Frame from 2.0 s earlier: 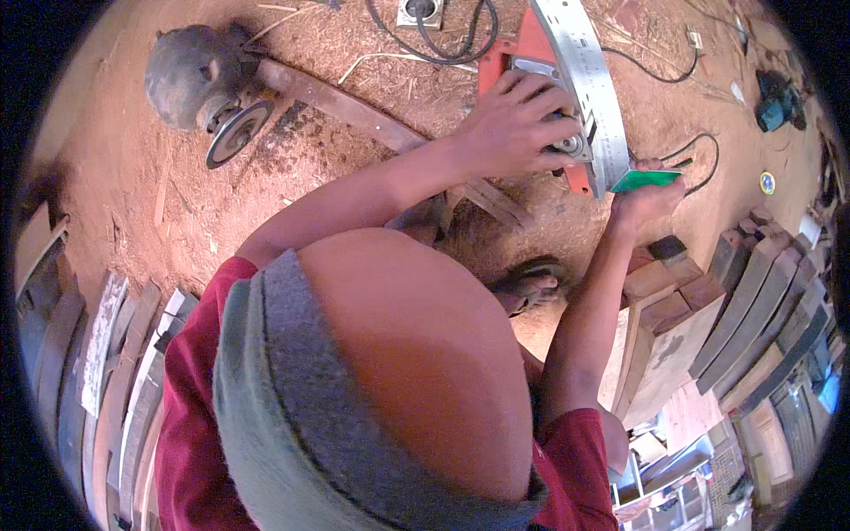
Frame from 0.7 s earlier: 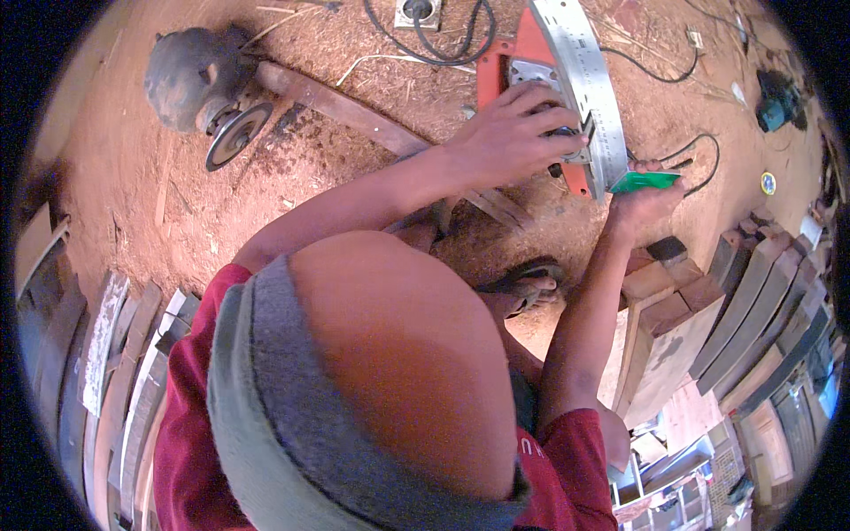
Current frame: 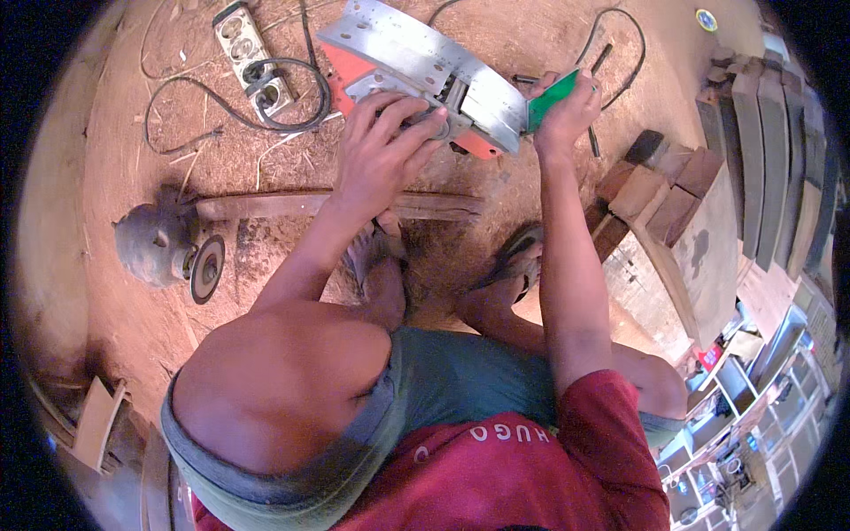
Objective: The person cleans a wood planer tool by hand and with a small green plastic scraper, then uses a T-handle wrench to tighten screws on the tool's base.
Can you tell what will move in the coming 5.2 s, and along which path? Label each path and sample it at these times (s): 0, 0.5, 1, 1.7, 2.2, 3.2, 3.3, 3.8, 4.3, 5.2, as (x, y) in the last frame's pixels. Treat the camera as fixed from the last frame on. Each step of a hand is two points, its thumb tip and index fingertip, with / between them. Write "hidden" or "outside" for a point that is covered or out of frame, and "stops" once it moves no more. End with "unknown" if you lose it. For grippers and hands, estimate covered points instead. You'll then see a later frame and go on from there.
steel try square with green handle: (458, 60) (460, 59) (467, 57) (456, 79) (450, 80) stops
left hand: (430, 145)/(442, 116) (431, 142)/(437, 110) (432, 144)/(437, 109) (431, 144)/(435, 109) (432, 144)/(433, 111) (434, 144)/(429, 110) (432, 143)/(432, 111) (428, 146)/(437, 116) (435, 144)/(426, 110) (436, 142)/(432, 110)
right hand: (586, 71)/(564, 80) (584, 69)/(564, 79) (599, 71)/(579, 76) (606, 84)/(584, 88) (597, 88)/(569, 95) stops

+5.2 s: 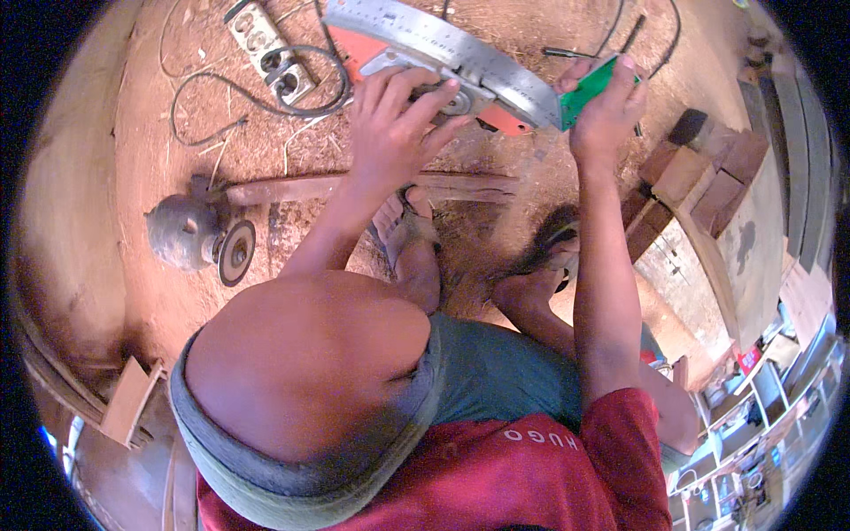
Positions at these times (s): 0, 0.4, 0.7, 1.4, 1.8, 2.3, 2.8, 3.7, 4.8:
steel try square with green handle: (467, 50) (481, 50) (489, 45) (486, 45) (510, 47) (516, 61) (524, 67) (482, 40) (473, 57)
orange and silver electric wood planer: (432, 73) (425, 73) (428, 75) (435, 69) (441, 70) (450, 65) (450, 60) (441, 62) (437, 72)
left hand: (461, 119)/(452, 86) (470, 124)/(466, 87) (484, 121)/(485, 85) (452, 140)/(465, 104) (448, 120)/(476, 86) (447, 117)/(474, 84) (448, 114)/(468, 71) (443, 124)/(473, 86) (450, 124)/(442, 91)
right hand: (625, 55)/(601, 65) (635, 59)/(601, 66) (637, 59)/(612, 68) (639, 62)/(614, 70) (635, 42)/(614, 51) (635, 39)/(609, 42) (632, 30)/(609, 34) (629, 45)/(604, 50) (615, 54)/(593, 58)

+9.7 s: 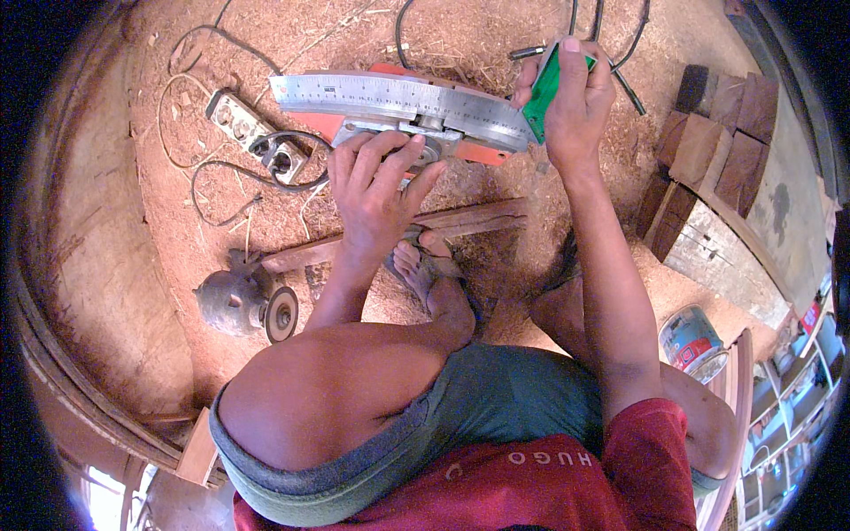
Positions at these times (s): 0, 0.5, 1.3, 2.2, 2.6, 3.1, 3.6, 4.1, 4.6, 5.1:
steel try square with green handle: (422, 98) (422, 99) (422, 97) (424, 97) (425, 98) (425, 98) (425, 99) (427, 84) (444, 70) (436, 66)
right hand: (566, 39)/(551, 52) (567, 39)/(553, 54) (565, 41)/(553, 53) (568, 40)/(553, 52) (567, 40)/(555, 53) (567, 41)/(556, 52) (573, 40)/(556, 55) (587, 39)/(562, 55) (589, 19)/(568, 36) (576, 16)/(556, 31)

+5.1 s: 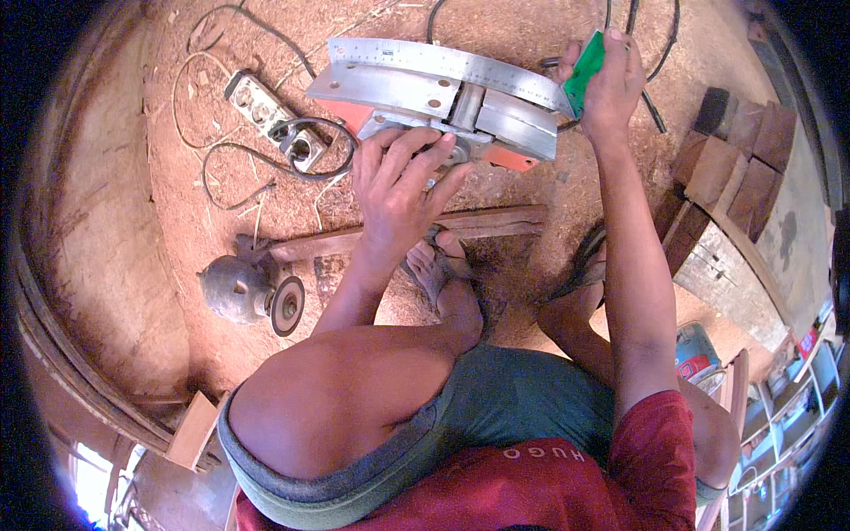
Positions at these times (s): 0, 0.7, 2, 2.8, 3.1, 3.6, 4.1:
left hand: (460, 170)/(448, 142) (458, 169)/(447, 140) (460, 172)/(455, 144) (455, 164)/(442, 133) (460, 170)/(456, 145) (469, 167)/(460, 144) (477, 164)/(455, 145)

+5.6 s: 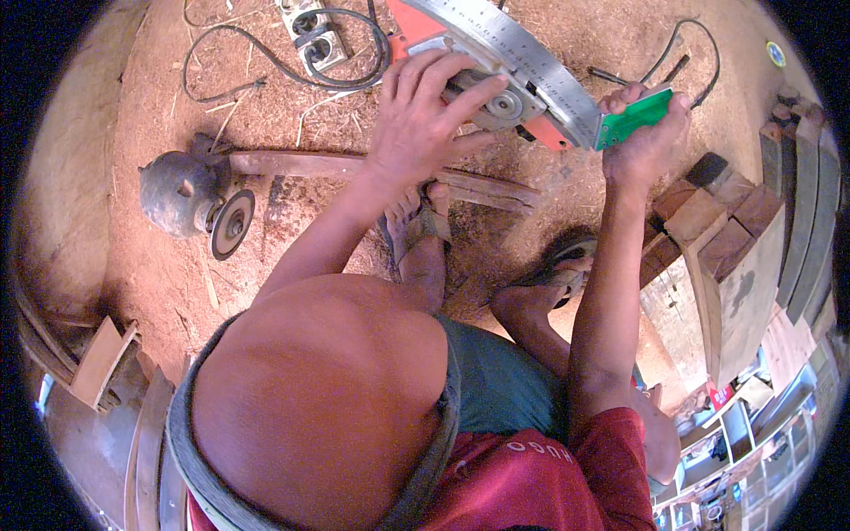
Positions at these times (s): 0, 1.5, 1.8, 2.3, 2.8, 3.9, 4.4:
steel try square with green handle: (529, 56) (527, 61) (520, 54) (534, 60) (566, 59) (553, 53) (523, 48)
orange and silver electric wood planer: (485, 73) (481, 73) (477, 73) (487, 74) (507, 68) (507, 64) (482, 70)
left hand: (484, 134)/(502, 84) (474, 128)/(529, 89) (473, 135)/(487, 82) (476, 133)/(494, 84) (493, 119)/(525, 64) (488, 123)/(525, 69) (472, 131)/(494, 82)
right hand: (680, 96)/(651, 93) (666, 84)/(638, 86) (668, 87)/(640, 87) (670, 88)/(642, 89) (678, 78)/(656, 78) (684, 72)/(654, 70) (670, 80)/(642, 83)

